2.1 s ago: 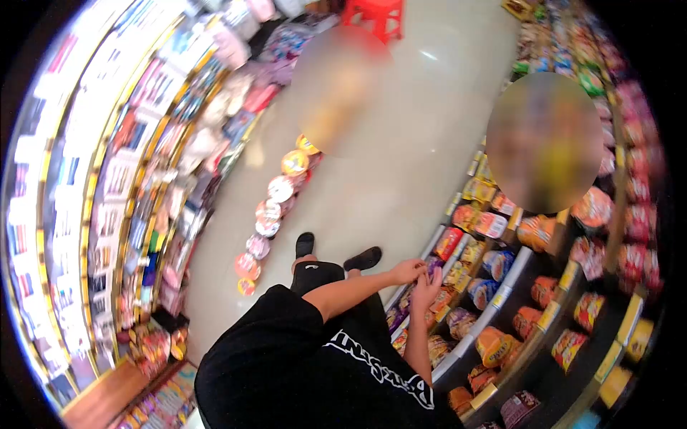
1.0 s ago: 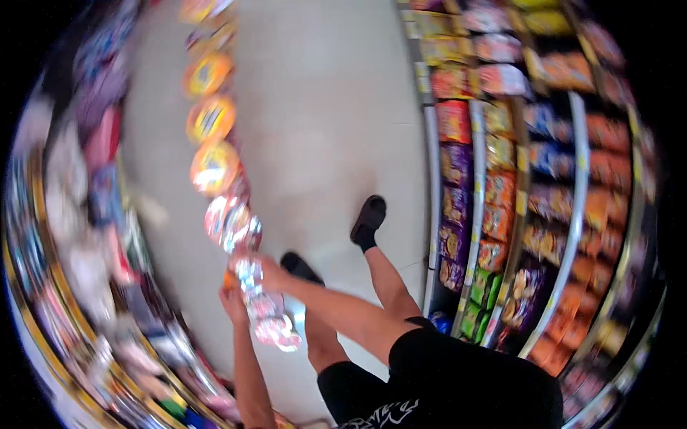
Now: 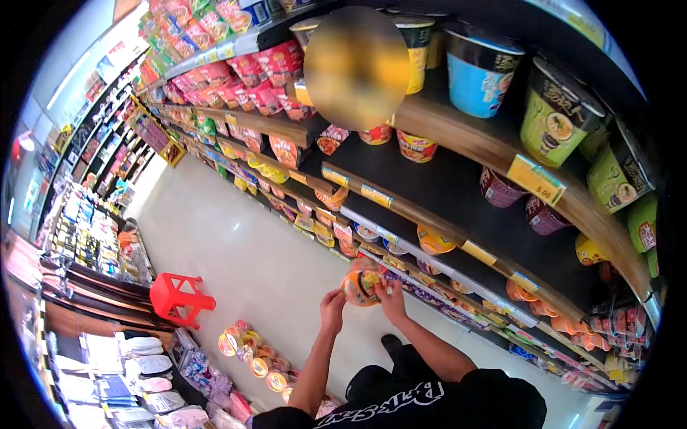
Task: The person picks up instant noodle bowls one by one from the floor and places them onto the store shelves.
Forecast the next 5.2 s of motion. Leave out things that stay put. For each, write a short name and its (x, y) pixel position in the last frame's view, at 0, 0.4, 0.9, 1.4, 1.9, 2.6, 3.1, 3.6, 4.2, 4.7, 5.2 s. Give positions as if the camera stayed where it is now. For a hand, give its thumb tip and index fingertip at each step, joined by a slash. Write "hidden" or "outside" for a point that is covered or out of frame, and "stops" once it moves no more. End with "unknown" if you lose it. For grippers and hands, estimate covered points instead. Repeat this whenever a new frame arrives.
orange noodle bowl with picture lid: (363, 284) (378, 227) (375, 210) stops
orange noodle bowl with picture lid: (311, 410) (311, 410) (311, 410) (311, 410) (311, 410) (311, 410) (317, 395) (340, 297) (373, 233) (373, 226) (392, 237)
left hand: (340, 294)/(341, 290) (361, 233)/(361, 224) (363, 205)/(365, 195) (336, 309)/(336, 306) (332, 406)/(334, 405) (313, 415)/(313, 418) (319, 403)/(314, 401) (330, 306)/(323, 296) (358, 229)/(352, 221) (359, 216)/(356, 210) (378, 216)/(377, 208)
right hand: (377, 287)/(387, 285) (394, 239)/(402, 239) (395, 215)/(394, 217) (396, 216)/(388, 219) (327, 370)/(331, 370) (312, 407)/(311, 402) (323, 392)/(326, 386) (360, 306)/(364, 305) (394, 248)/(396, 249) (388, 245)/(391, 243) (399, 248)/(399, 234)

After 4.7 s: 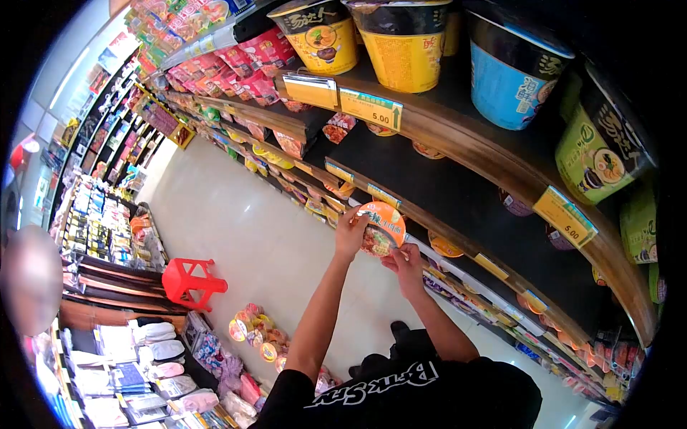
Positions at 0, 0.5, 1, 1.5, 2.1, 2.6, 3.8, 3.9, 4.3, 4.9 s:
orange noodle bowl with picture lid: (379, 228) (399, 241) (408, 242) (405, 236) (401, 231) (393, 214) (382, 200) (381, 201) (382, 199) (389, 206)
left hand: (364, 216)/(362, 209) (385, 219)/(384, 208) (382, 206)/(383, 206) (380, 205)/(381, 202) (386, 205)/(383, 192) (380, 203)/(380, 192) (396, 214)/(368, 185) (397, 216)/(369, 186) (389, 220)/(366, 197) (320, 396)/(318, 402)
right hand: (394, 250)/(398, 246) (406, 252)/(407, 235) (417, 257)/(420, 239) (417, 248)/(423, 232) (420, 243)/(416, 230) (405, 232)/(413, 214) (410, 202)/(407, 198) (403, 202)/(403, 200) (405, 217)/(401, 214) (319, 356)/(320, 348)

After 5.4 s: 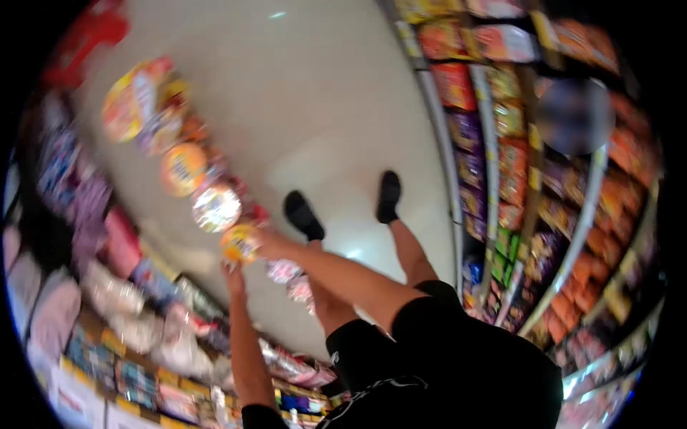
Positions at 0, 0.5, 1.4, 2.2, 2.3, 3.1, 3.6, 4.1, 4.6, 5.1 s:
orange noodle bowl with yellow lid: (240, 243) (304, 265) (596, 278) (616, 242) (616, 239) (627, 208) (631, 196) stops
orange noodle bowl with yellow lid: (216, 207) (216, 207) (216, 207) (216, 207) (216, 207) (216, 207) (216, 207) (216, 207) (220, 207) (400, 244)
left hand: (237, 259)/(225, 259) (293, 278)/(276, 269) (601, 292)/(615, 278) (612, 260)/(630, 241) (613, 253)/(631, 237) (632, 229)/(641, 204) (470, 267)/(445, 256) (264, 266)/(255, 268) (225, 230)/(212, 226) (382, 263)/(369, 253)
right hand: (252, 254)/(241, 236) (324, 264)/(324, 248) (590, 286)/(586, 283) (614, 258)/(614, 249) (615, 256)/(616, 245) (626, 226)/(626, 215) (584, 218)/(568, 209) (294, 222)/(304, 214) (233, 215)/(232, 198) (418, 243)/(420, 230)

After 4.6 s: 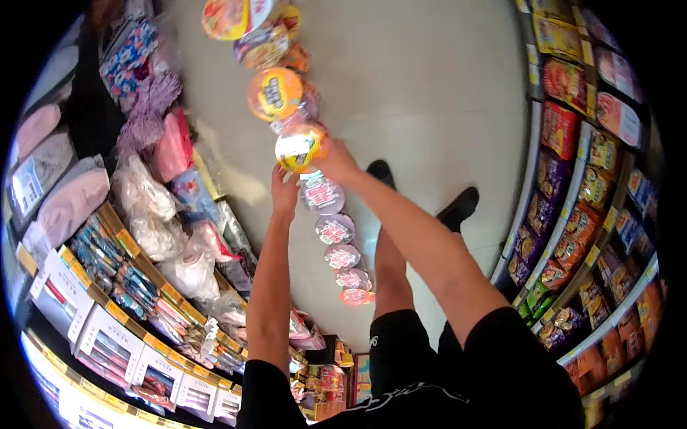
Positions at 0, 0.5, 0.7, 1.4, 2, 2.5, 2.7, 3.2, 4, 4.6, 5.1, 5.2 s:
orange noodle bowl with yellow lid: (301, 147) (466, 260) (524, 296) (615, 364) (628, 337) stops
orange noodle bowl with yellow lid: (275, 94) (275, 94) (275, 94) (275, 94) (275, 94) (275, 94) (275, 94) (274, 93) (448, 241) (576, 349) (597, 376) (598, 379)
left hand: (297, 173)/(283, 163) (445, 273)/(438, 258) (518, 318)/(514, 299) (611, 374)/(625, 361) (617, 364)/(625, 352) (439, 286)/(424, 277) (371, 252)/(357, 241) (262, 114)/(244, 115) (445, 243)/(429, 227) (572, 360)/(589, 344) (592, 389)/(608, 384) (593, 392)/(608, 388)
right hand: (313, 161)/(317, 143) (483, 268)/(488, 256) (531, 295)/(533, 287) (604, 374)/(606, 370) (618, 343)/(620, 332) (599, 316)/(593, 311) (528, 253)/(520, 249) (295, 93)/(306, 82) (459, 264)/(466, 251) (570, 364)/(573, 357) (588, 383)/(591, 377) (589, 386)/(592, 379)

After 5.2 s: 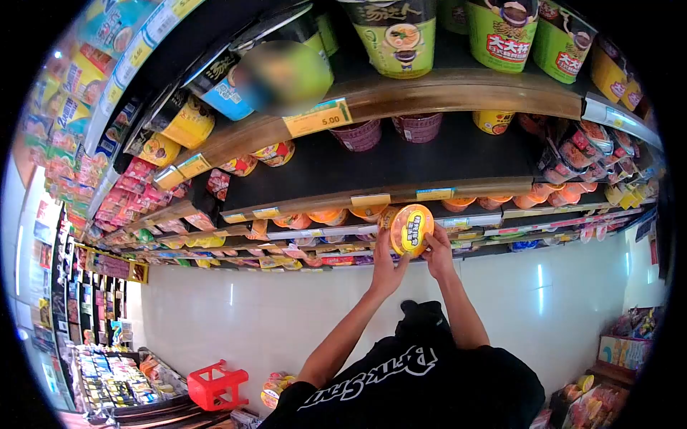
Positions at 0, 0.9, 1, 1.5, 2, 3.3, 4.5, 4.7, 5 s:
orange noodle bowl with yellow lid: (411, 230) (401, 212) (401, 211) (384, 207) (369, 204) stops
left hand: (405, 253)/(387, 229) (401, 227)/(375, 202) (398, 223)/(373, 200) (381, 206)/(359, 201) (365, 281)/(353, 278) (355, 413)/(358, 413) (278, 403)/(276, 405) stops
right hand: (428, 233)/(429, 222) (425, 198)/(422, 191) (428, 192)/(425, 185) (418, 167)/(409, 162) (417, 253)/(413, 251) (334, 388)/(336, 384) (275, 395)/(272, 387) (274, 393)/(272, 389) (281, 391)/(282, 387)

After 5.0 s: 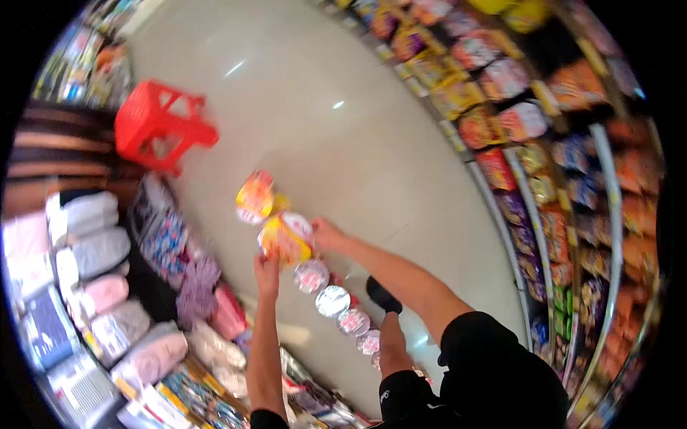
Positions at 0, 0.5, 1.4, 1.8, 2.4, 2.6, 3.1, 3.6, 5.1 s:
large yellow and white noodle bowl: (286, 239) (495, 356) (575, 417) (573, 419) hidden hidden hidden hidden hidden
left hand: (275, 251)/(271, 254) (486, 397)/(489, 387) outside/(580, 419) outside/(582, 416) unknown
right hand: (303, 237)/(306, 229) (516, 349)/(512, 335) (575, 426)/(576, 420) outside/(572, 424) unknown

